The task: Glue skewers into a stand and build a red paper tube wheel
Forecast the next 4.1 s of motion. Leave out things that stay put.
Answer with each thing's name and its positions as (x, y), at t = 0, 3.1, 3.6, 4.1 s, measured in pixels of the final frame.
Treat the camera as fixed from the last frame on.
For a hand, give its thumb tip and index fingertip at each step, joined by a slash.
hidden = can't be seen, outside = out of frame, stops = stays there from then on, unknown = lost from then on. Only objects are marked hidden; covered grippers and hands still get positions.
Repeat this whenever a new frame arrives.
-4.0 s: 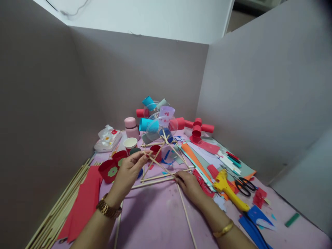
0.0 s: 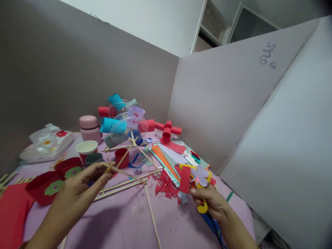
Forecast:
yellow hot glue gun: (198, 181) (226, 233) (250, 216) (244, 214)
pair of wooden skewers tied with a rubber band: (114, 169) (93, 218) stops
lavender paper flower: (200, 176) hidden (190, 198) (191, 196)
small red paper strip: (185, 180) (215, 204) stops
right hand: (191, 192)/(195, 190) (225, 245)/(222, 239) (241, 232)/(232, 217) (235, 229)/(229, 218)

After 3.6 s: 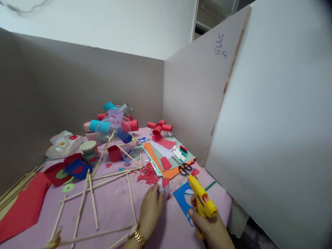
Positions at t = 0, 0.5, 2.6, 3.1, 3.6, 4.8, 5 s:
yellow hot glue gun: (201, 196) (200, 196) hidden hidden (158, 169) (124, 205) (126, 211)
lavender paper flower: (161, 184) (164, 183) (47, 170) (53, 168) hidden hidden hidden
lavender paper flower: (167, 190) (166, 188) (52, 172) (58, 169) hidden hidden hidden
left hand: (163, 191)/(163, 190) (162, 187)/(164, 188) (39, 165)/(39, 166) (45, 159)/(44, 160) (50, 171)/(54, 173) unknown

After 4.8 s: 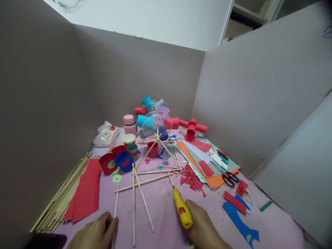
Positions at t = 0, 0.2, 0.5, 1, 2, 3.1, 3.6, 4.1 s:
yellow hot glue gun: (182, 207) (185, 214) (186, 215) (191, 210) (179, 177) (238, 205) (237, 209) (240, 215)
pair of wooden skewers tied with a rubber band: (137, 192) (137, 192) (137, 192) (139, 196) (162, 172) hidden hidden (134, 163)
wooden skewer base frame: (147, 184) (147, 184) (148, 184) (153, 181) stops
right hand: (185, 216)/(183, 216) (187, 222)/(185, 222) (190, 228)/(186, 225) (188, 221)/(190, 221) (169, 192)/(172, 188) (241, 216)/(239, 203) (246, 226)/(240, 203) (178, 200)/(175, 186)

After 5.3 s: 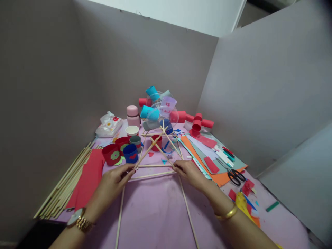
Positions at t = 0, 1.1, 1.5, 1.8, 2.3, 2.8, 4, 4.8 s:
yellow hot glue gun: (245, 209) (245, 209) (245, 209) (245, 209) (245, 209) (245, 209) (245, 209) (254, 215)
pair of wooden skewers tied with a rubber band: (155, 147) (153, 149) (159, 149) (159, 149) (159, 150) (159, 149) (163, 149) (165, 150)
left hand: (136, 172)/(138, 168) (126, 183)/(128, 179) (133, 179)/(135, 176) (133, 180)/(134, 177) (132, 181)/(134, 179) (132, 181)/(134, 180) (165, 145)/(167, 147) (167, 148)/(167, 149)
right hand: (174, 168)/(176, 174) (179, 172)/(177, 175) (183, 172)/(182, 176) (183, 172)/(182, 177) (183, 172)/(180, 176) (182, 172)/(181, 177) (188, 170)/(185, 165) (264, 235)/(261, 216)

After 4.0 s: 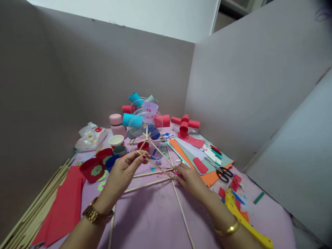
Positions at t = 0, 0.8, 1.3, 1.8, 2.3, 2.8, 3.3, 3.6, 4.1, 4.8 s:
yellow hot glue gun: (238, 211) (243, 213) (288, 197) (220, 177) (196, 178) (193, 183) stops
pair of wooden skewers tied with a rubber band: (147, 158) (147, 160) (146, 159) (144, 159) (147, 160) (146, 159) (143, 156) (140, 156) stops
left hand: (146, 155)/(150, 156) (148, 158)/(149, 158) (147, 159)/(148, 160) (145, 160)/(147, 160) (149, 163)/(149, 161) (148, 162)/(148, 159) (145, 158)/(144, 157) (142, 158)/(140, 154) stops
right hand: (176, 176)/(173, 171) (254, 231)/(250, 212) (258, 199)/(262, 195) (206, 181)/(204, 192) (189, 180)/(186, 195) (186, 189)/(181, 189) (185, 189)/(182, 188) stops

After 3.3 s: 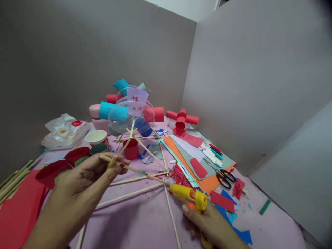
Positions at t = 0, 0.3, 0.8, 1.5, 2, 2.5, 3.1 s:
left hand: (121, 167)/(122, 164) (118, 166)/(117, 159) (119, 165)/(119, 160) (118, 165)/(119, 161) (119, 165)/(121, 162) stops
right hand: (180, 206)/(176, 199) (179, 204)/(175, 200) (178, 205)/(174, 198) (177, 207)/(174, 200) (178, 208)/(175, 205) (178, 208)/(175, 200) (179, 207)/(177, 208)

